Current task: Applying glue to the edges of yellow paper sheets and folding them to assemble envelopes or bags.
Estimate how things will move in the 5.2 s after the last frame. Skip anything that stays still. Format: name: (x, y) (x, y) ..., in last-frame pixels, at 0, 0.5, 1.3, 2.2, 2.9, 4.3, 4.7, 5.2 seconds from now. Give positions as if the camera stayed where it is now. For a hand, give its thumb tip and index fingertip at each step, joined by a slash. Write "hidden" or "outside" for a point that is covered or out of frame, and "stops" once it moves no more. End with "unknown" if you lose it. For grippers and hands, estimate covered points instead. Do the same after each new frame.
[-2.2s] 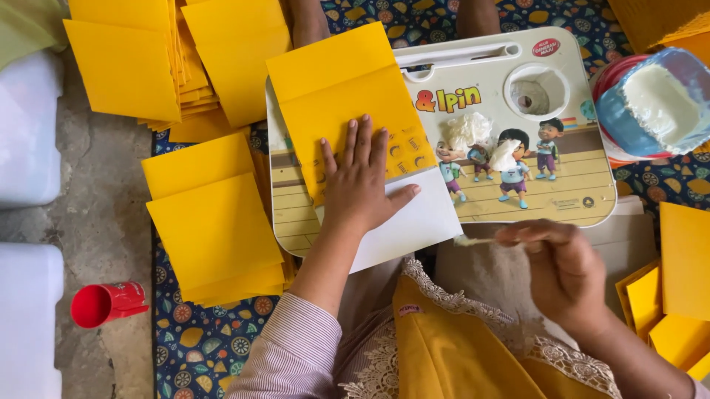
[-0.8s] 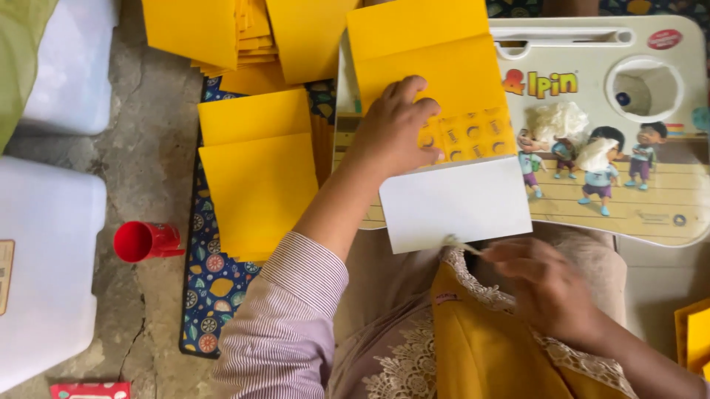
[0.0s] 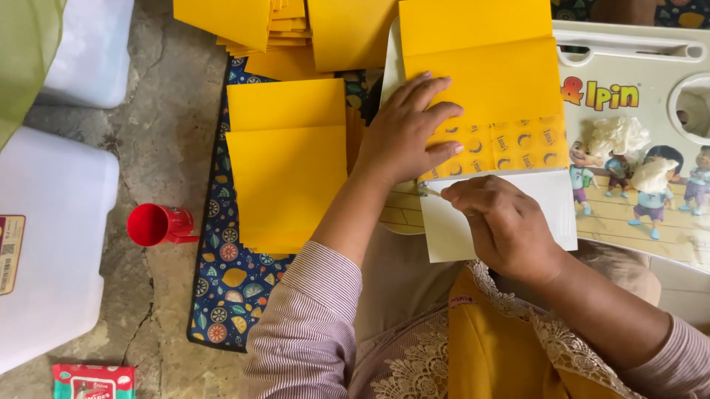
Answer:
thin glue applicator stick: (435, 193) (445, 289) (454, 288) (590, 236) (602, 234) (428, 207) (459, 283) (557, 263)
right hand: (470, 207)/(463, 201) (479, 308)/(482, 296) (508, 306)/(504, 298) (623, 259)/(635, 261) (632, 257)/(635, 257) (468, 247)/(468, 244) (492, 337)/(489, 319) (566, 308)/(573, 303)

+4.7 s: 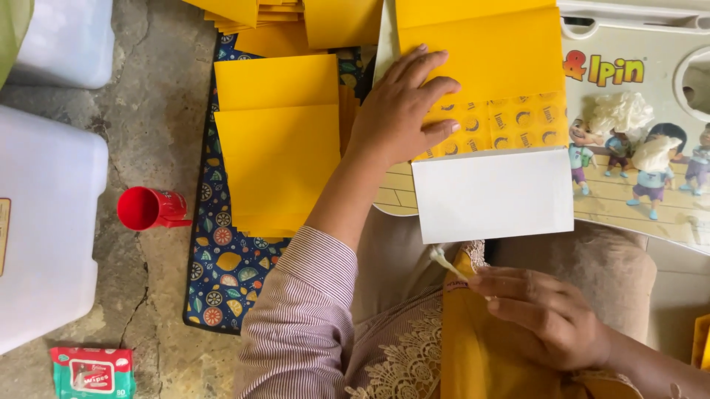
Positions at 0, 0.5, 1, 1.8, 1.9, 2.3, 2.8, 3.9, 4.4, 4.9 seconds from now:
yellow paper envelope with white inner flap: (486, 100) (491, 99) (490, 100) (491, 104) (490, 107) (496, 106) (497, 108) (498, 105) (505, 97) (499, 58)
thin glue applicator stick: (454, 269) (560, 247) (593, 246) (541, 262) (601, 259) (670, 248) outside outside stops
left hand: (452, 120)/(449, 89) (458, 121)/(454, 88) (456, 120)/(454, 88) (459, 127)/(454, 93) (459, 127)/(456, 94) (462, 124)/(462, 92) (462, 129)/(467, 94) (460, 125)/(461, 91) (459, 120)/(458, 84) (429, 54)/(443, 58)
right hand: (489, 322)/(486, 304) (566, 292)/(574, 287) (599, 278)/(597, 279) (544, 314)/(552, 304) (587, 297)/(593, 297) (689, 283)/(708, 291) outside outside (506, 279)/(495, 244) (469, 213)/(473, 139)

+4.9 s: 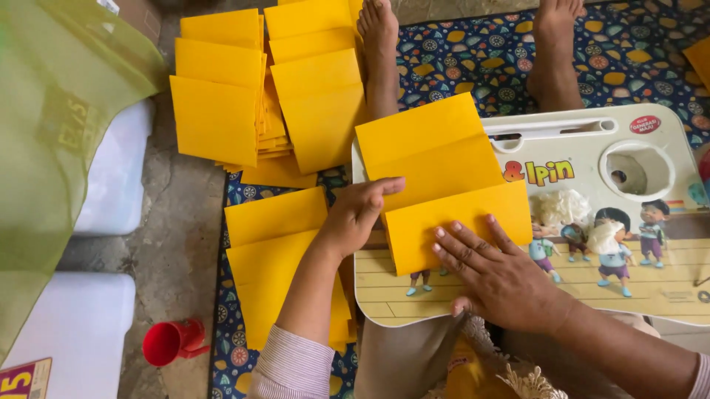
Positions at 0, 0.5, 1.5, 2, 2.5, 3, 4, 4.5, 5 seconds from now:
yellow paper envelope with white inner flap: (440, 183) (438, 178) (451, 175) (438, 177) (427, 176) (429, 179) (430, 181) (437, 183) (437, 183)
small white tissue wad: (605, 236) (605, 236) (605, 236) (532, 206) (452, 185) (369, 200) (389, 209) (492, 188) (539, 173)
left hand: (383, 194)/(399, 185) (414, 239)/(407, 188) (437, 257)/(421, 203) (514, 292)/(472, 234) (506, 288)/(463, 234) (498, 296)/(467, 233) (501, 293)/(468, 236) (516, 293)/(473, 240) (513, 290)/(472, 237)
right hand: (449, 306)/(437, 243) (437, 299)/(416, 234) (653, 199)/(627, 164) (550, 217)/(544, 203) (461, 188)/(455, 185) (377, 208)/(373, 205) (395, 207)/(392, 205) (500, 190)/(496, 187) (537, 249)/(531, 244)

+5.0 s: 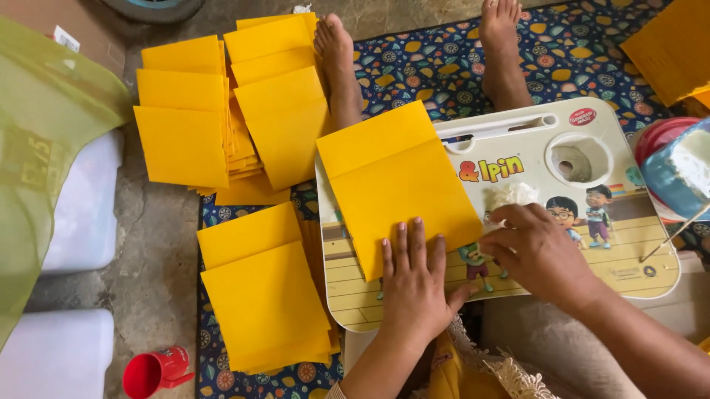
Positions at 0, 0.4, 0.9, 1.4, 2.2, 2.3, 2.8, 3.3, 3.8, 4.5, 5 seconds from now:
small white tissue wad: (493, 172) (527, 157) (524, 152) stops
large crumpled off-white tissue wad: (510, 198) (510, 198) (510, 198) (468, 228) (438, 191) (423, 194) (345, 220) (363, 264) (443, 194) (446, 187) (436, 181)
left hand: (477, 284)/(436, 237) (479, 280)/(439, 234) (477, 278)/(439, 232) (477, 281)/(436, 235) (471, 286)/(434, 240) (472, 286)/(433, 240) (464, 285)/(432, 241) (444, 255)/(426, 230) (479, 285)/(439, 237) (481, 259)/(440, 215) (500, 279)/(437, 213)
right hand: (496, 244)/(491, 240) (550, 165)/(540, 156) (563, 176)/(551, 164) (495, 245)/(476, 224) (448, 196)/(436, 192) (436, 199)/(423, 196) (364, 225)/(344, 226) (379, 270)/(366, 267) (460, 211)/(444, 199) (465, 194)/(451, 179) (454, 180)/(446, 176)

